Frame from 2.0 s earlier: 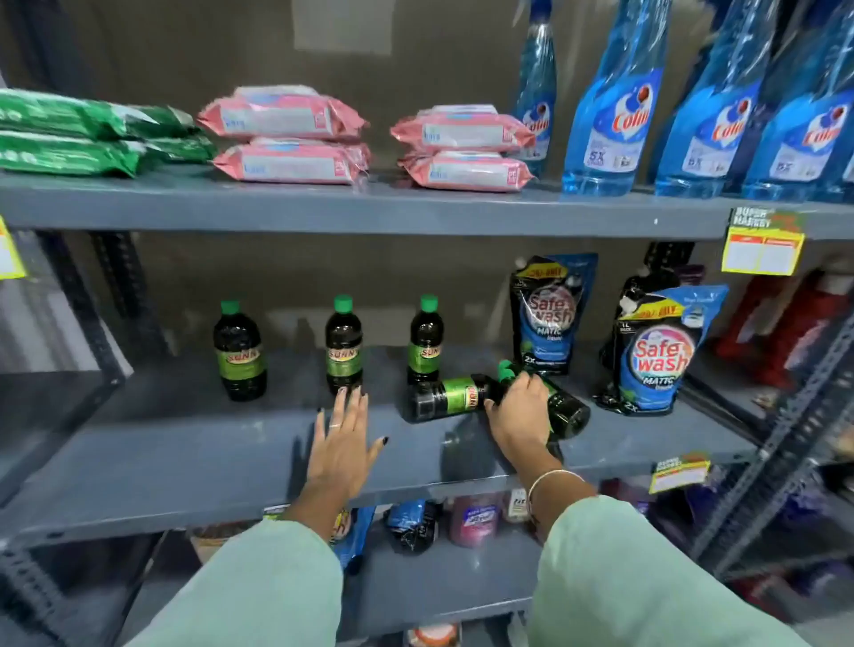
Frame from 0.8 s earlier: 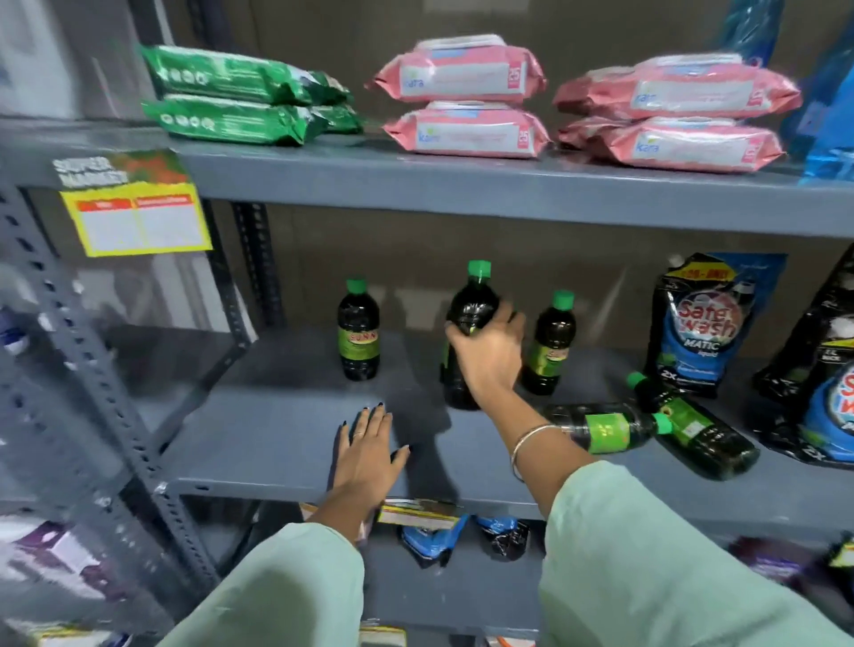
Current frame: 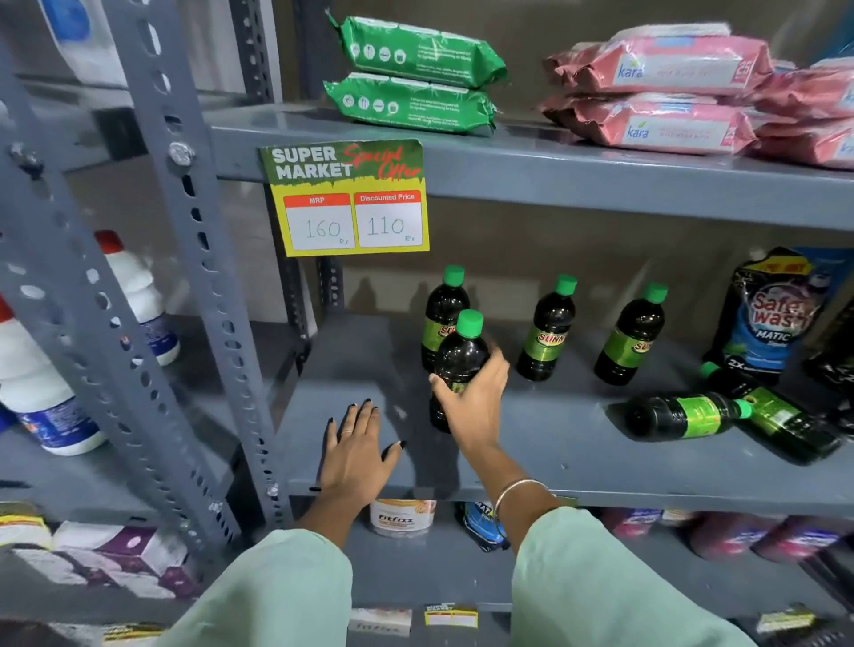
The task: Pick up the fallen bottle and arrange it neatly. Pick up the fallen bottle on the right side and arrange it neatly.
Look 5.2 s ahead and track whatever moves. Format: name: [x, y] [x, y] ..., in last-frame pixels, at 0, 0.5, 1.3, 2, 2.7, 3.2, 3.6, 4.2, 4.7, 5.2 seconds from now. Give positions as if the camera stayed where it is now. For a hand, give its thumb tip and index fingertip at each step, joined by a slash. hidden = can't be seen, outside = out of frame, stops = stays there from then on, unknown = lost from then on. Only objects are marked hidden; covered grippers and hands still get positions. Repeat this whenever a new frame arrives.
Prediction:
dark Sunny bottle with green cap: [687, 416] [687, 416] [687, 416] [682, 417] [615, 371] [583, 373] [577, 373] [571, 371] stops
left hand: [396, 435]/[373, 399] [396, 436]/[372, 399] [405, 444]/[378, 402] [538, 451]/[513, 409] [537, 451]/[512, 410] [538, 450]/[512, 411] [537, 451]/[511, 410] [538, 452]/[512, 411] [538, 451]/[512, 410] [602, 479]/[597, 443]
right hand: [432, 380]/[482, 348] [436, 405]/[467, 374] [454, 389]/[489, 375] [699, 389]/[737, 430] [603, 373]/[643, 345] [570, 380]/[605, 344] [566, 411]/[590, 386] [551, 402]/[580, 381] [549, 403]/[588, 379] [690, 391]/[722, 377]

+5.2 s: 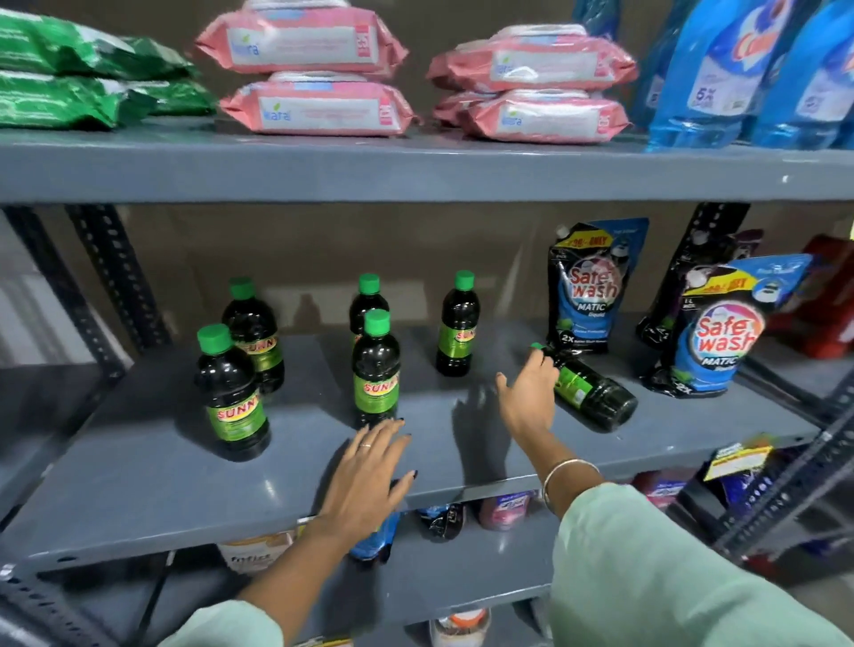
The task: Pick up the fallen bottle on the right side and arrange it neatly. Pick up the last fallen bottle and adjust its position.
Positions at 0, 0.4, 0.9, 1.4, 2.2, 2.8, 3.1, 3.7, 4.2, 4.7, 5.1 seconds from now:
dark Sunny bottle with green cap: [584, 390] [583, 379] [531, 346] [494, 355] [487, 359] stops
left hand: [412, 479]/[407, 442] [463, 446]/[445, 409] [462, 447]/[445, 411] [462, 446]/[445, 411] [462, 447]/[443, 412] [462, 448]/[443, 413] [461, 447]/[444, 413] [488, 359]/[468, 328] [481, 360]/[457, 328] [389, 370]/[363, 341] [385, 374]/[363, 338]
right hand: [501, 373]/[530, 355] [568, 381]/[590, 356] [504, 361]/[548, 333] [467, 372]/[510, 349] [470, 388]/[500, 366] [461, 386]/[501, 364] [468, 390]/[493, 368] [481, 409]/[488, 378] [488, 389]/[518, 374] [378, 422]/[396, 386] [373, 415]/[394, 383]

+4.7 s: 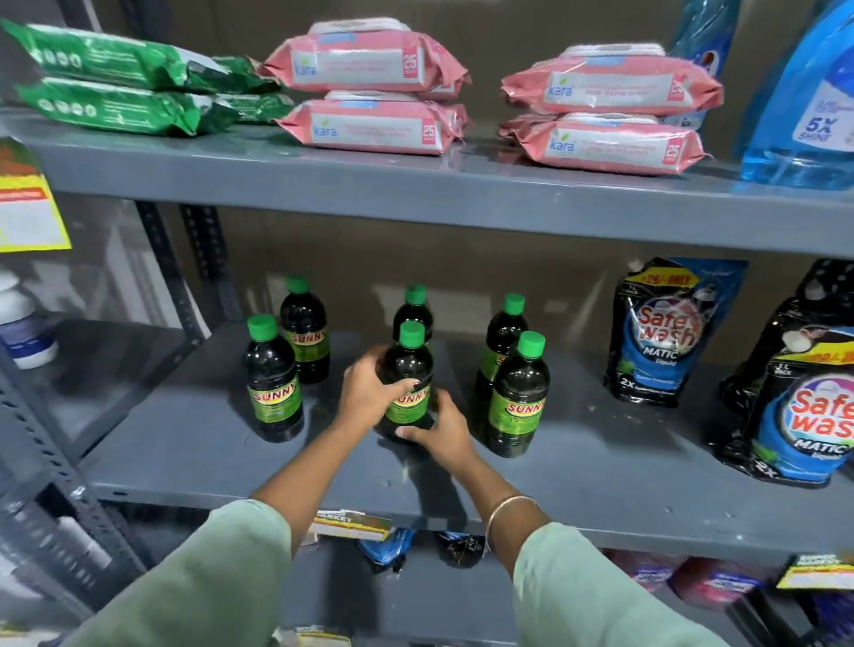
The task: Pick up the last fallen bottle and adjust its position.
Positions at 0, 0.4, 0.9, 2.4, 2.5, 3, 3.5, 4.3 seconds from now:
dark Sunny bottle with green cap: [274, 382] [274, 382] [273, 381] [283, 382] [279, 388] [268, 410] [260, 407] [260, 407]
dark Sunny bottle with green cap: [406, 382] [408, 383] [405, 385] [405, 385] [405, 385] [405, 385] [404, 385] [401, 424]
left hand: [413, 384]/[395, 350] [409, 387]/[395, 347] [271, 361]/[225, 337] [265, 375]/[269, 342] [263, 381]/[267, 348] [257, 398]/[254, 349] [393, 365]/[380, 322] [408, 414]/[404, 382]
right hand: [396, 433]/[422, 400] [393, 425]/[421, 396] [296, 439]/[322, 405] [256, 425]/[291, 385] [254, 433]/[288, 390] [250, 457]/[304, 411] [398, 421]/[438, 398] [384, 457]/[414, 416]

